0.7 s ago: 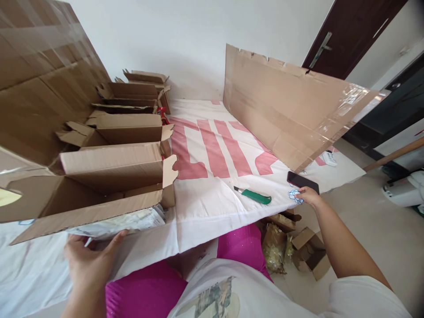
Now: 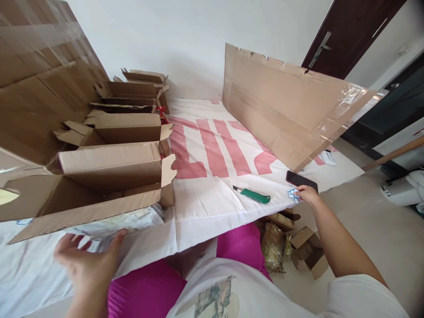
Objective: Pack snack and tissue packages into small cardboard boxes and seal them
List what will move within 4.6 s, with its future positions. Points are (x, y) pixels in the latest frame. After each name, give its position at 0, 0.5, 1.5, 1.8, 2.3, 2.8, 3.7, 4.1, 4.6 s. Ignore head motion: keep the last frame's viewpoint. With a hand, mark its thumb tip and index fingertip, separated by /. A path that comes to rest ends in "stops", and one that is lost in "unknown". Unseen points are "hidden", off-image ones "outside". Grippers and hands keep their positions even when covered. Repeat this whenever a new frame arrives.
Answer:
bunch of blue-edged white labels: (295, 194) (294, 193) (232, 204) (200, 210) (196, 214) (165, 256) hidden hidden hidden
left hand: (127, 230)/(81, 232) (154, 238)/(139, 239) (199, 222)/(198, 217) (188, 200)/(203, 204) (186, 205)/(196, 204) (173, 236)/(173, 235) outside outside (112, 232)/(98, 229)

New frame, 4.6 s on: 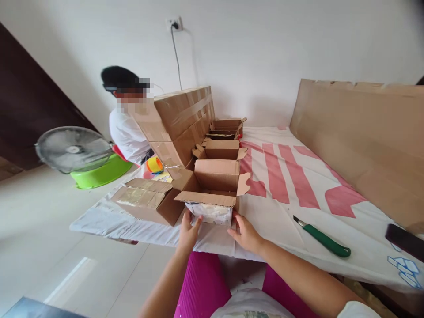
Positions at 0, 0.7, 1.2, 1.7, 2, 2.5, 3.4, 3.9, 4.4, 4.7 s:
white Supper Meal snack packet: (209, 214) (292, 193) (222, 215) (212, 212) (216, 200) (218, 172) (214, 193) stops
empty open cardboard box: (213, 188) (213, 188) (213, 188) (212, 186) (217, 177) (224, 158) stops
small cardboard box with clear tape: (150, 201) (150, 201) (150, 201) (150, 201) (150, 201) (150, 201) (176, 198) (217, 190) (243, 195) (269, 205)
left hand: (203, 215)/(197, 209) (284, 196)/(276, 191) (212, 214)/(207, 208) (220, 217)/(203, 202) (223, 207)/(206, 191) (225, 183)/(214, 173) (157, 189)/(146, 186) (202, 193)/(192, 187) (222, 197)/(219, 194) (244, 213)/(242, 206)
right hand: (230, 229)/(230, 213) (310, 197)/(310, 198) (259, 231)/(257, 224) (250, 234)/(248, 234) (250, 234)/(248, 236) (249, 235)/(248, 238) (249, 236)/(247, 239) (249, 236)/(247, 240) (261, 236)/(260, 241) (310, 227)/(310, 225)

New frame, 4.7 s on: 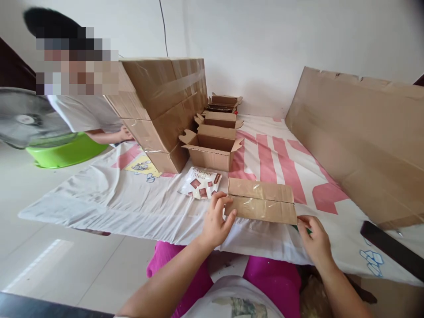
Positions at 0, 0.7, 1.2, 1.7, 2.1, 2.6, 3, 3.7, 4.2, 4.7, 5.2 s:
small cardboard box with clear tape: (260, 202) (274, 200) (271, 201) (275, 200) (278, 204) (274, 209) (274, 209) (274, 206) stops
green utility knife: (309, 231) (308, 193) (276, 192) (351, 205) hidden hidden hidden hidden (319, 235) stops
left hand: (233, 210)/(232, 202) (249, 209)/(248, 195) (249, 209)/(248, 195) (249, 208)/(248, 194) (249, 210)/(253, 206) (244, 227)/(257, 225) (244, 203)/(241, 190) (244, 200)/(239, 195) (238, 194)/(236, 198) (255, 251)/(253, 255) (255, 245)/(255, 246)
right hand: (298, 224)/(297, 222) (315, 200)/(306, 186) (285, 195)/(274, 188) (353, 206)/(344, 201) (317, 223)/(310, 213) (302, 227)/(311, 204) (301, 225)/(307, 207) (301, 223)/(306, 206) (300, 223)/(302, 210) (265, 265)/(265, 256) (359, 241)/(356, 250)

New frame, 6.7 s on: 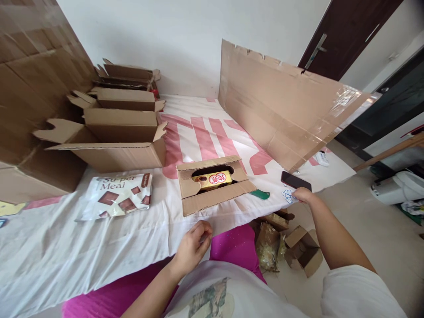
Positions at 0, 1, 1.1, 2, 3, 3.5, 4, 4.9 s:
bunch of blue-edged white labels: (288, 196) (288, 196) (288, 196) (288, 196) (288, 188) (263, 202) (220, 229) (217, 222)
left hand: (208, 234)/(211, 236) (209, 235)/(211, 237) (209, 235)/(211, 237) (209, 235)/(212, 237) (209, 235)/(211, 238) (218, 234)/(217, 232) (222, 220)/(218, 220) (221, 222)/(211, 217)
right hand: (289, 195)/(293, 197) (290, 194)/(292, 196) (289, 194)/(292, 197) (289, 193)/(291, 194) (286, 188)/(291, 186) (263, 203)/(263, 195) (242, 208)/(243, 204) (227, 217)/(228, 217)

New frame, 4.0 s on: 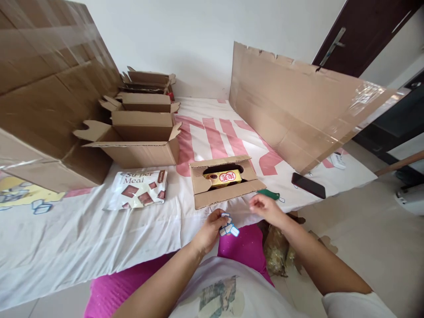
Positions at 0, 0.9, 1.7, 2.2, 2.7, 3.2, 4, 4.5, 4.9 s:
small cardboard box with clear tape: (225, 182) (225, 182) (225, 182) (225, 182) (226, 181) (213, 184) (205, 188) (203, 189) (207, 187)
bunch of blue-edged white labels: (229, 227) (226, 219) (41, 212) (20, 208) stops
left hand: (231, 218)/(226, 218) (229, 220)/(220, 215) (61, 199)/(57, 201) (14, 214)/outside (177, 191)/(187, 187) (207, 210)/(205, 177) (178, 186)/(165, 177) (189, 208)/(167, 178) (155, 203)/(155, 188)
right hand: (250, 208)/(251, 204) (235, 216)/(237, 215) (230, 214)/(231, 213) (231, 209)/(233, 206) (252, 189)/(255, 178) (251, 188)/(247, 181) (239, 180)/(237, 165) (230, 193)/(227, 162) (233, 180)/(231, 166)

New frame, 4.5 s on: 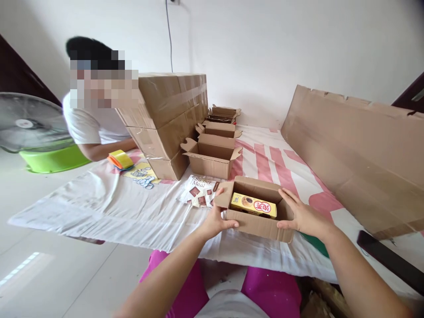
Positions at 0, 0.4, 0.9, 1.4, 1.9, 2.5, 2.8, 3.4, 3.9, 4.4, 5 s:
white Supper Meal snack packet: (200, 191) (202, 189) (207, 183) (206, 174) (197, 170) hidden hidden hidden hidden hidden hidden
small cardboard box with clear tape: (256, 210) (257, 209) (257, 206) (257, 207) (227, 210) (194, 191) (197, 187) stops
yellow snack box: (254, 206) (254, 206) (252, 203) (253, 204) (230, 204) (199, 182) (250, 180) (259, 225) (282, 210) (287, 174) (232, 223)
left hand: (239, 223)/(225, 189) (210, 207)/(213, 194) (199, 178)/(205, 174) (208, 196)/(211, 181) (212, 218)/(206, 203) (204, 219)/(201, 215) (204, 217)/(200, 215) (241, 232)/(239, 221) (257, 227)/(252, 204) (276, 187)/(267, 174) (220, 234)/(208, 218)
right hand: (276, 223)/(277, 191) (281, 211)/(282, 196) (277, 209)/(267, 199) (272, 212)/(267, 196) (248, 212)/(246, 200) (218, 191)/(220, 180) (279, 200)/(273, 187) (266, 238)/(268, 227) (291, 222)/(294, 208) (293, 178)/(291, 173) (243, 238)/(239, 217)

